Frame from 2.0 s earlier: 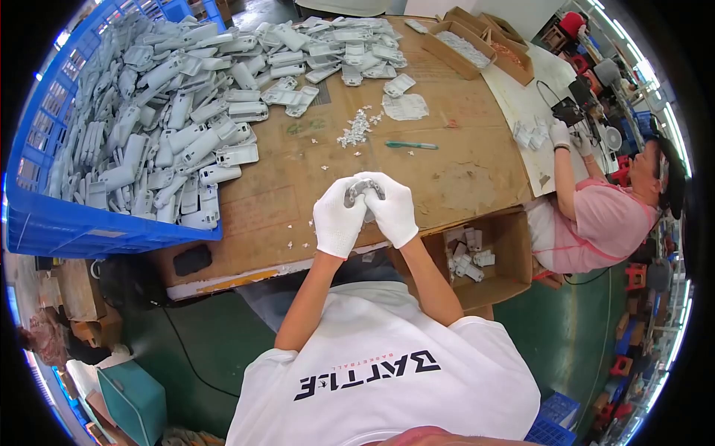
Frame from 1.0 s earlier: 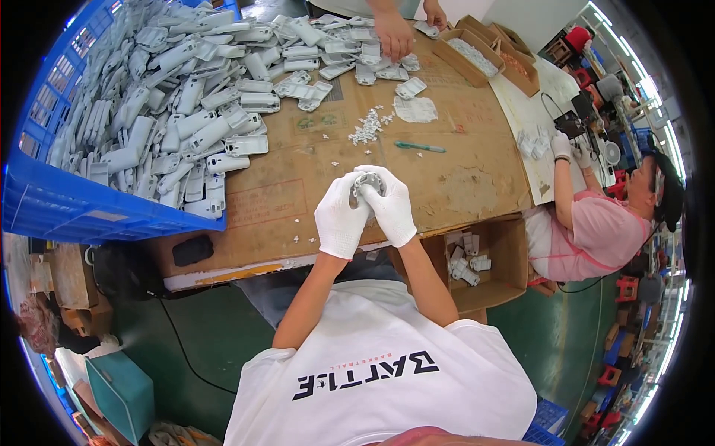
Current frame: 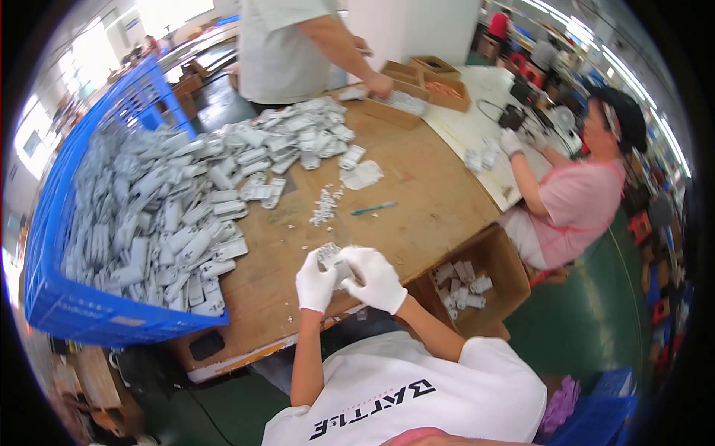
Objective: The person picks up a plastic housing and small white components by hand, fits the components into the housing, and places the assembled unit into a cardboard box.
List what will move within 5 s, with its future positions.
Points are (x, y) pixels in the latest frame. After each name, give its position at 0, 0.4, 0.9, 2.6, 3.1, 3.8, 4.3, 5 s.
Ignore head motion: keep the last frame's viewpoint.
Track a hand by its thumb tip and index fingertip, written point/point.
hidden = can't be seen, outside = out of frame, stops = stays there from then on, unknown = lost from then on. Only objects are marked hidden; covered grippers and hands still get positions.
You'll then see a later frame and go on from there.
white plastic housing: (332, 261) (377, 238) (478, 154) hidden hidden hidden hidden hidden
white plastic housing: (229, 250) (229, 250) (229, 250) (229, 250) (229, 250) (257, 256) (296, 271) (295, 268)
left hand: (333, 265)/(326, 249) (377, 248)/(368, 226) (374, 287)/(374, 276) (337, 256)/(335, 260) (276, 254)/(263, 251) (247, 255)/(235, 244) (293, 273)/(277, 254) (297, 272)/(286, 258)
right hand: (350, 277)/(343, 254) (374, 264)/(378, 244) (471, 161)/(475, 155) (305, 213)/(302, 194) (368, 228)/(361, 235) (335, 231)/(335, 226) (300, 254)/(296, 251) (301, 266)/(299, 263)

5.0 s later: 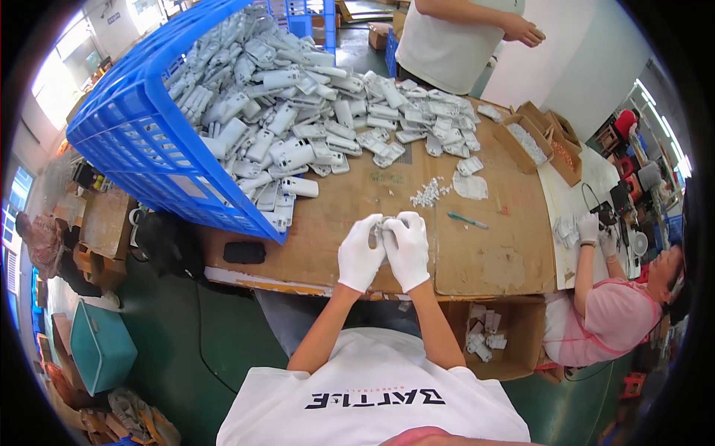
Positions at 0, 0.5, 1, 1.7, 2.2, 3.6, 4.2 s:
white plastic housing: (382, 231) (387, 241) (386, 244) (394, 235) (394, 242) (523, 237) hidden
left hand: (380, 235)/(379, 217) (386, 240)/(386, 226) (382, 243)/(382, 231) (386, 238)/(389, 220) (389, 247)/(391, 230) (330, 201)/(322, 177) (298, 188)/(293, 181)
right hand: (388, 232)/(390, 229) (393, 237)/(389, 224) (391, 241)/(386, 229) (392, 234)/(386, 226) (392, 240)/(386, 237) (502, 254)/(510, 248) (487, 221)/(490, 213)

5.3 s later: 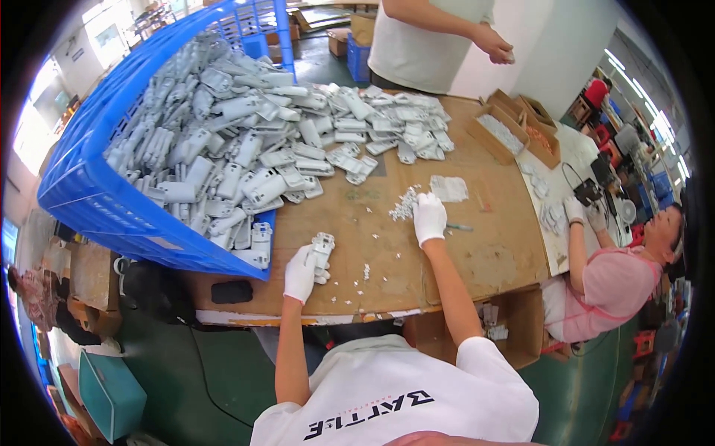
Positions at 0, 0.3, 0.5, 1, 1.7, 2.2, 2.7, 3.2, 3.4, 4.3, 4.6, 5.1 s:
white plastic housing: (321, 256) (318, 255) (329, 249) (361, 217) (365, 207) (367, 206) (371, 208) (363, 211) (360, 212) (363, 211) stops
left hand: (314, 255)/(320, 248) (319, 261)/(311, 232) (329, 248)/(321, 229) (358, 219)/(358, 196) (365, 206)/(363, 184) (364, 205)/(363, 188) (365, 210)/(370, 191) (361, 210)/(362, 197) stops
right hand: (414, 205)/(419, 205) (422, 205)/(423, 207) (420, 204)/(420, 205) (413, 204)/(413, 203) (371, 201)/(369, 195) (366, 204)/(367, 201) (369, 205)/(371, 188) (368, 209)/(364, 188) (369, 209)/(363, 185) (368, 206)/(363, 198) stops

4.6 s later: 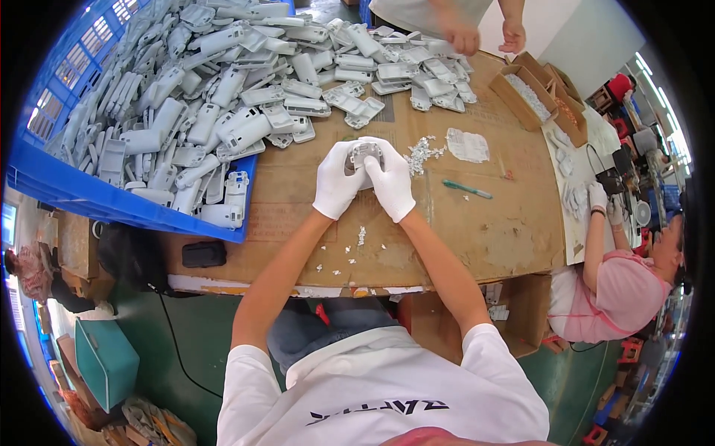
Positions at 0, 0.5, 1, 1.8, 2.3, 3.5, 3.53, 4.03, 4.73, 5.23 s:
white plastic housing: (364, 161) (363, 160) (365, 164) (382, 164) (466, 188) hidden hidden hidden hidden hidden
white plastic housing: hidden hidden hidden hidden hidden (325, 146) (322, 146) (339, 149) (345, 162) (351, 168)
left hand: (364, 164)/(360, 144) (363, 163)/(359, 145) (362, 170)/(364, 153) (381, 174)/(385, 153) (360, 162)/(360, 133) (317, 158)/(313, 139) (320, 157)/(314, 138) (336, 156)/(334, 139) (356, 167)/(344, 150) (355, 173)/(349, 160)
right hand: (370, 159)/(364, 143) (366, 160)/(360, 144) (366, 162)/(359, 152) (393, 202)/(393, 187) (457, 223)/(462, 215) (436, 155)/(439, 155) (436, 154)/(440, 155) (447, 153)/(446, 154) (355, 160)/(353, 159) (356, 160)/(349, 146)

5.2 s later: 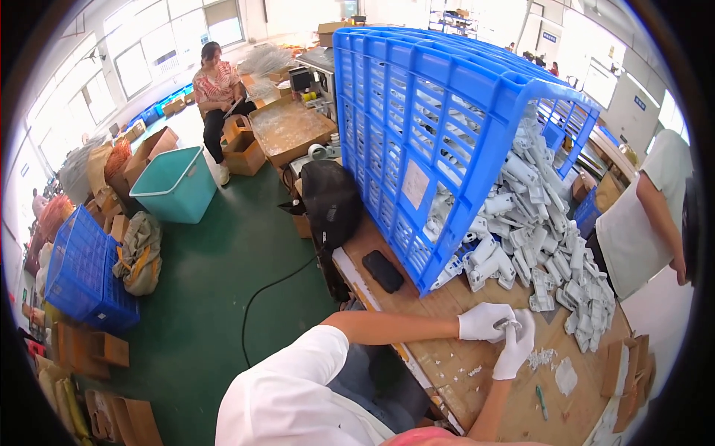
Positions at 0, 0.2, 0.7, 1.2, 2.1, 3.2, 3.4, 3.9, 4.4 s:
white plastic housing: (506, 327) (505, 327) (503, 331) (502, 326) (493, 324) (504, 318) (507, 333) (565, 439) hidden
left hand: (506, 332)/(509, 321) (504, 332)/(510, 321) (500, 334)/(510, 324) (499, 329)/(509, 317) (488, 332)/(499, 322) (491, 327)/(504, 318) (489, 337)/(501, 328) (482, 276)/(496, 265) (479, 272)/(490, 260)
right hand: (513, 325)/(518, 314) (511, 326)/(517, 311) (508, 333)/(511, 318) (505, 328)/(510, 312) (496, 326)/(500, 317) (485, 337)/(496, 325) (487, 349)/(498, 337) (557, 443)/(561, 438) (559, 405)/(567, 402)

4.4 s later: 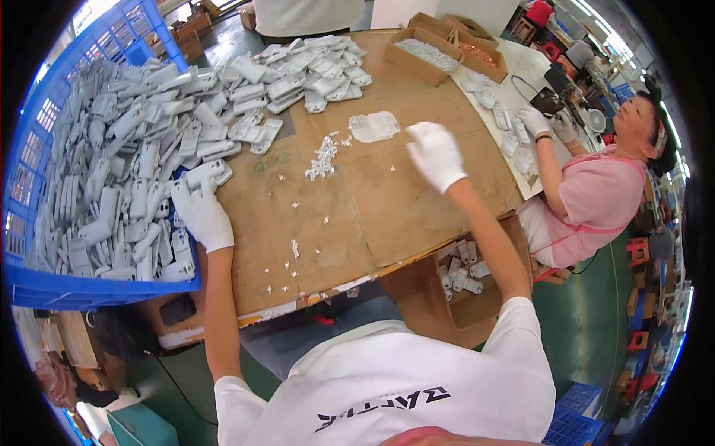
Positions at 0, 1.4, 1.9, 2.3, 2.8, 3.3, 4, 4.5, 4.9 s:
white plastic housing: hidden (254, 200) (258, 186) (262, 197) (268, 200) (269, 206) (273, 204) (269, 205) (266, 197)
left hand: (213, 199)/(204, 183) (244, 190)/(235, 183) (249, 190)/(246, 188) (270, 199)/(255, 175) (272, 206)/(262, 188) (268, 202)/(261, 189) (277, 207)/(264, 184) (273, 212)/(262, 192) (262, 199)/(253, 177)
right hand: (411, 144)/(413, 134) (349, 150)/(347, 148) (277, 177)/(276, 170) (267, 190)/(266, 184) (268, 197)/(259, 180) (276, 201)/(253, 173) (277, 198)/(254, 179) (271, 205)/(253, 190) (279, 200)/(272, 166)

